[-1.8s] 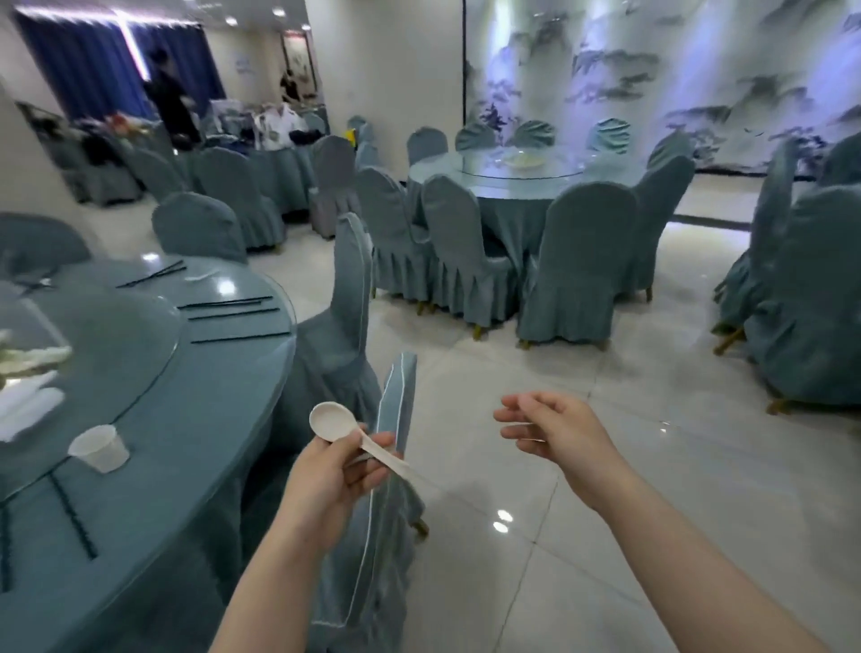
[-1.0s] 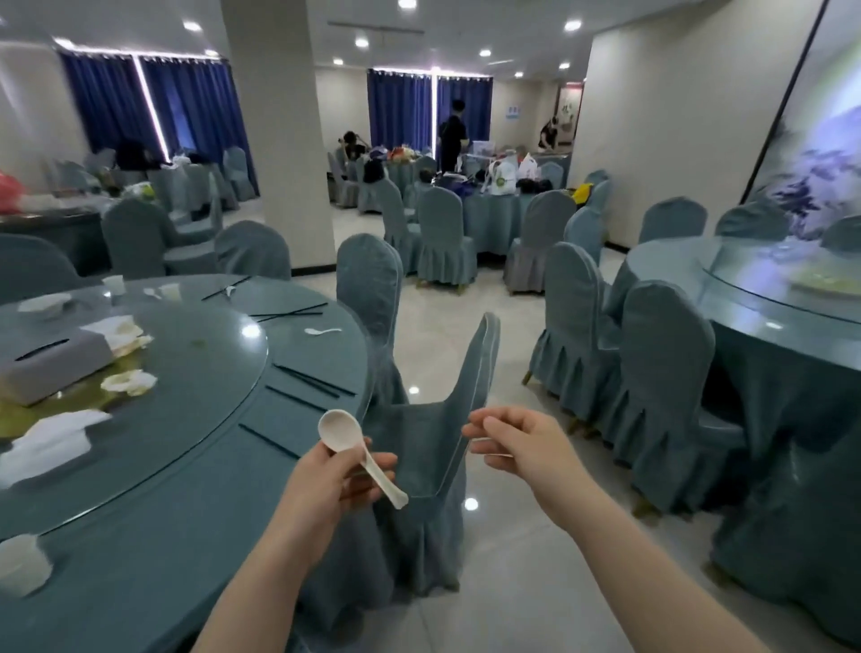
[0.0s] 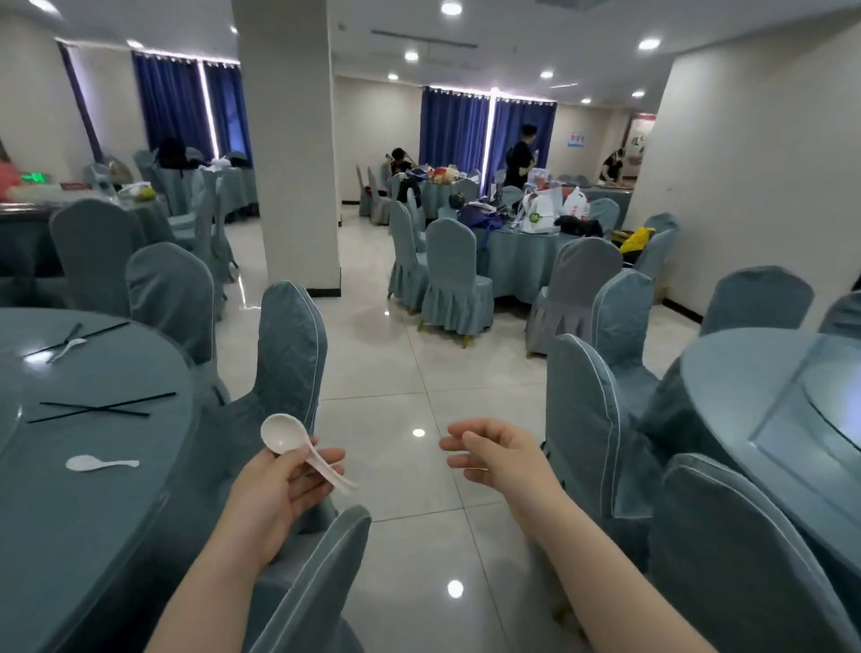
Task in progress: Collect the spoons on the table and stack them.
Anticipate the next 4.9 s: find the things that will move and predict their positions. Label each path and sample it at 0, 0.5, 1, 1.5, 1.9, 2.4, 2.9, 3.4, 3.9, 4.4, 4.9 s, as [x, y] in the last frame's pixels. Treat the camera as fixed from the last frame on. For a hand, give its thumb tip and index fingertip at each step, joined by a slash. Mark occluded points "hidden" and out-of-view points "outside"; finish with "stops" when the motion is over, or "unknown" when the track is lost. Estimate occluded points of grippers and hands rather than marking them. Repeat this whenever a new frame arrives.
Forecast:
stack of white soup spoons: [304, 450] [286, 404] [204, 405] [110, 454] [90, 492] [42, 449] [9, 394] outside outside outside [19, 409]
white soup spoon: [98, 463] [98, 463] [98, 463] [98, 463] [100, 470] [107, 376] [134, 340] hidden hidden hidden hidden
white soup spoon: [67, 347] [67, 347] [67, 347] [67, 347] [67, 347] [67, 347] [67, 347] [68, 356] [82, 360] [84, 377] [76, 361]
black chopstick: hidden [64, 342] [64, 342] [64, 342] [64, 342] [64, 342] [64, 342] [64, 342] [76, 352] [63, 395] [63, 395]
left hand: [306, 444]/[318, 442] [286, 400]/[292, 397] [204, 404]/[206, 399] [111, 453]/[110, 449] [86, 492]/[83, 491] [42, 447]/[39, 447] [6, 392]/[7, 393] outside outside outside [19, 407]/[17, 406]
right hand: [467, 437]/[451, 431] [382, 353]/[376, 351] [278, 364]/[273, 365] [156, 415]/[152, 415] [75, 463]/[82, 466] [102, 370]/[100, 368] [106, 326]/[107, 330] [67, 343]/[79, 340] [80, 358]/[74, 358] [61, 371]/[62, 372] [79, 367]/[63, 367]

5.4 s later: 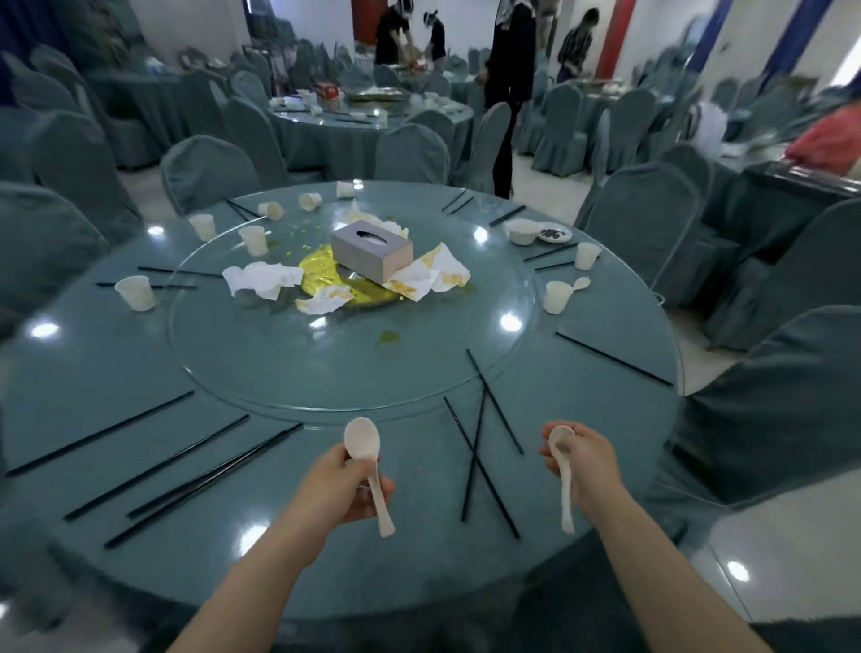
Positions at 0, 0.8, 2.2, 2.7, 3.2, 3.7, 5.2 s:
stack of white soup spoons: [370, 469] outside outside [845, 290] [743, 257] [709, 262] [663, 288]
white soup spoon: [564, 474] outside hidden hidden hidden hidden hidden
left hand: [368, 464]/[378, 461] outside outside [845, 287]/[840, 282] [742, 255]/[739, 252] [709, 258]/[698, 257] [657, 278]/[650, 285]
right hand: [557, 445]/[543, 432] outside outside outside [763, 230]/[760, 230] [677, 247]/[678, 246] [646, 284]/[646, 278]

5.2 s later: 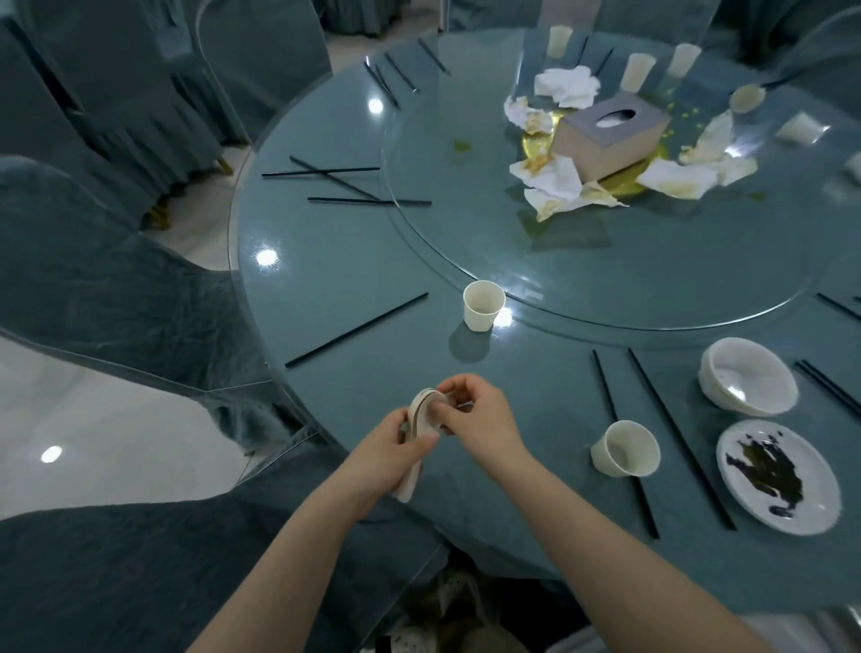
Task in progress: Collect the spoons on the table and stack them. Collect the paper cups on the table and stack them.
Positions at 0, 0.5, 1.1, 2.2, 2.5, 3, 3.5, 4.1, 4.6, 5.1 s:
stack of white soup spoons: [417, 442] [530, 434] [691, 514] [653, 430] [655, 432] [664, 431] stops
white paper cup: [626, 450] [626, 450] [626, 450] [626, 450] [626, 450] [613, 451] [517, 315] [453, 330] [546, 421] outside
white paper cup: [483, 306] [483, 306] [483, 306] [483, 306] [483, 306] [483, 306] [483, 306] [444, 346] [512, 432] outside
left hand: [435, 430]/[432, 420] [456, 450]/[436, 415] [481, 515]/[451, 417] [477, 515]/[450, 418] [478, 514]/[451, 418] [481, 515]/[452, 419] [438, 444]/[420, 392] [385, 410]/[362, 365] [527, 488]/[513, 389] outside
right hand: [432, 405]/[437, 395] [557, 411]/[558, 410] [699, 481]/[703, 495] [660, 411]/[687, 400] [691, 437]/[686, 428] [597, 471]/[617, 408] [499, 332]/[525, 284] [447, 345]/[451, 306] [530, 450]/[556, 393] outside

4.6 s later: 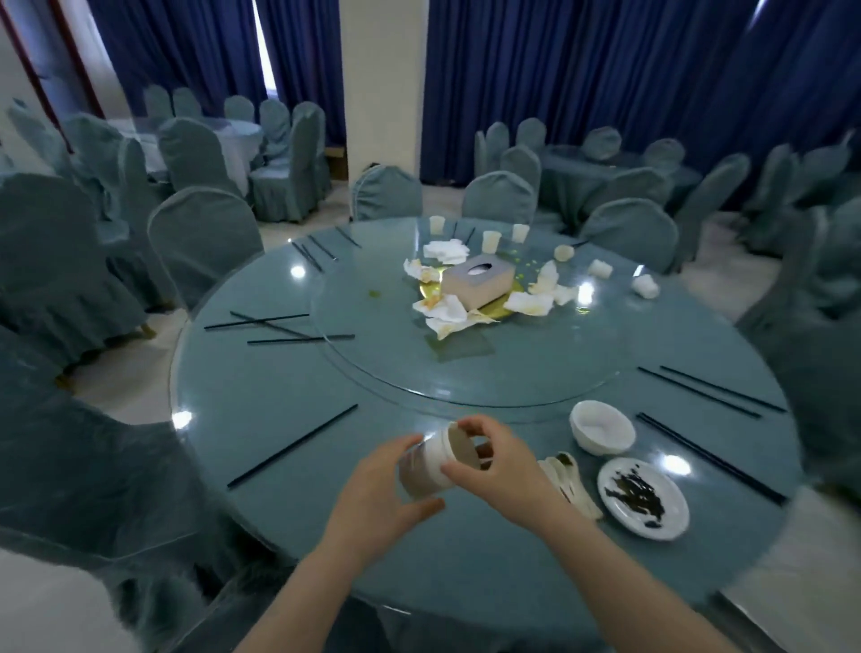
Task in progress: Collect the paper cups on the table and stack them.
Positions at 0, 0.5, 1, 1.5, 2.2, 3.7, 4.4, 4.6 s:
white paper cup: [451, 452] [748, 647] outside outside outside outside [777, 248] [753, 246]
white paper cup: [429, 466] outside outside outside outside outside [790, 250] [766, 247]
left hand: [444, 500]/[424, 432] outside/[756, 635] outside unknown
right hand: [439, 467]/[452, 428] outside/[802, 641] unknown

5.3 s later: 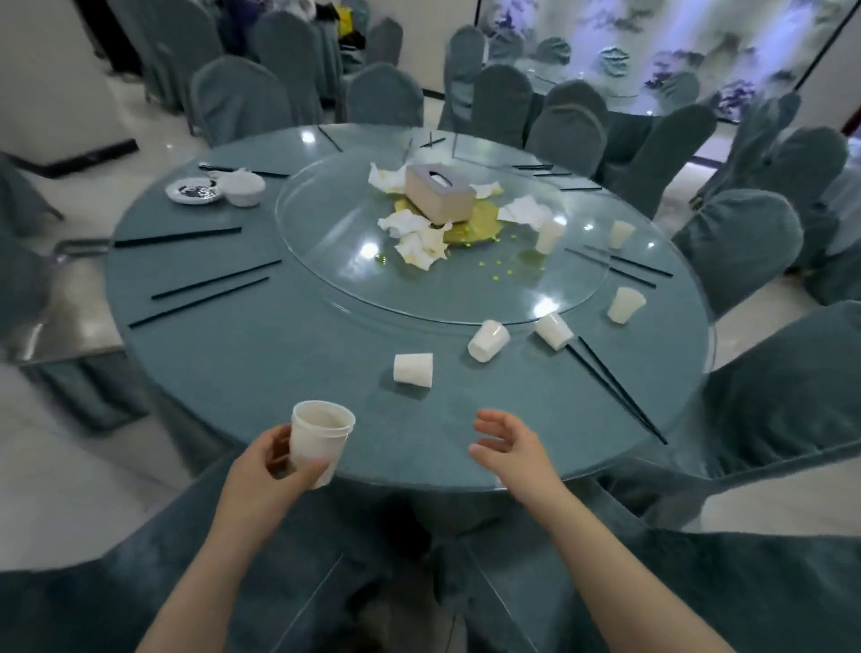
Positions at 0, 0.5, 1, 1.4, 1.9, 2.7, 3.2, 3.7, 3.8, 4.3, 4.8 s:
white paper cup: [321, 429] [324, 349] [366, 343] hidden hidden hidden hidden hidden hidden hidden hidden
white paper cup: [316, 452] [316, 361] [348, 349] [408, 335] [419, 341] [495, 344] [478, 334] [507, 379] [517, 407] [754, 529] outside
white paper cup: [413, 369] [413, 369] [390, 333] [432, 330] [445, 337] hidden hidden hidden hidden hidden hidden
white paper cup: [488, 341] [488, 341] [488, 341] [488, 341] [486, 343] [520, 342] [503, 328] hidden hidden hidden hidden
white paper cup: [553, 331] [553, 331] [553, 331] [553, 331] [553, 331] [553, 331] [548, 326] [563, 368] [579, 397] [834, 547] outside
left hand: [326, 461]/[300, 426] [326, 376]/[308, 349] [360, 368]/[356, 335] [421, 348]/[415, 317] [430, 356]/[426, 328] [510, 356]/[506, 338] [488, 352]/[489, 322] [517, 404]/[523, 364] [530, 432]/[533, 391] [765, 565]/[781, 513] outside
right hand: [468, 448]/[474, 417] [423, 384]/[439, 346] [401, 343]/[401, 311] [436, 342]/[432, 310] [486, 340]/[490, 341] [530, 329]/[512, 324] [540, 333]/[559, 312] [558, 389]/[561, 349] [570, 408]/[572, 371] [851, 556]/[840, 503] outside

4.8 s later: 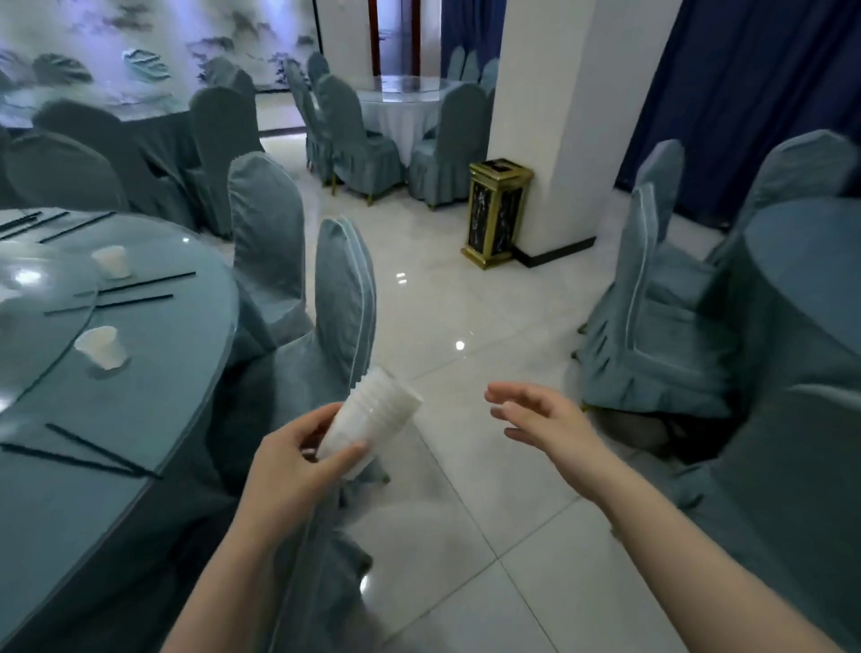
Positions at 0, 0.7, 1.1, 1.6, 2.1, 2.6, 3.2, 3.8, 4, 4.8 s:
white paper cup: [352, 438] [349, 290] [253, 297] [163, 337] [74, 391] [20, 385] outside [27, 327] [40, 322] [108, 302]
white paper cup: [390, 392] [352, 251] [237, 260] [126, 307] [26, 365] outside outside outside [14, 298] [86, 270]
white paper cup: [102, 347] [102, 347] [102, 347] [102, 347] [103, 346] [19, 332] outside [98, 251] [116, 251] [128, 243]
white paper cup: outside outside outside outside outside outside outside [77, 249] [105, 252] [128, 235]
left hand: [367, 451]/[358, 409] [354, 289]/[340, 275] [258, 295]/[239, 291] [171, 336]/[140, 335] [88, 389]/[48, 393] [33, 384]/outside [5, 365]/outside [38, 326]/[5, 331] [51, 320]/[19, 324] [129, 302]/[89, 297]
right hand: [502, 404]/[491, 389] [434, 266]/[424, 257] [322, 249]/[310, 244] [208, 302]/[192, 297] [127, 334]/[101, 325] [13, 320]/outside outside [88, 254]/[75, 228] [112, 255]/[95, 232] [132, 245]/[109, 210]

